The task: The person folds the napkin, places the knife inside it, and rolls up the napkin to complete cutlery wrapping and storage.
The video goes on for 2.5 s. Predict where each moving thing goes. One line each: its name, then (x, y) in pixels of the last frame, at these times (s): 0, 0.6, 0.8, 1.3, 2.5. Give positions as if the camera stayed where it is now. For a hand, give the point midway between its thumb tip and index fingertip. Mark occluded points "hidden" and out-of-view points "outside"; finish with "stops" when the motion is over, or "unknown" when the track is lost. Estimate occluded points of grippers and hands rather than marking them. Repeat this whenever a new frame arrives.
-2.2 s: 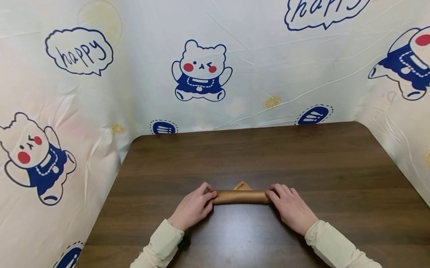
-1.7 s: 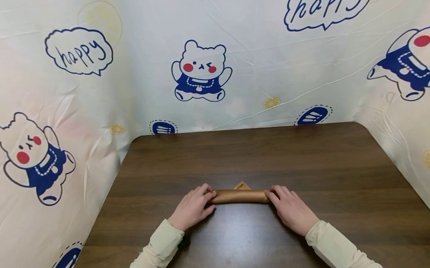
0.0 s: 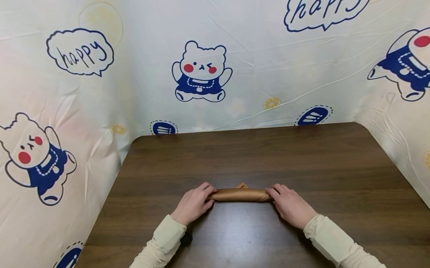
left hand: (209, 197) (209, 193) (209, 193) (211, 192) (213, 186)
right hand: (263, 196) (266, 194) (267, 192) (268, 192) (271, 183)

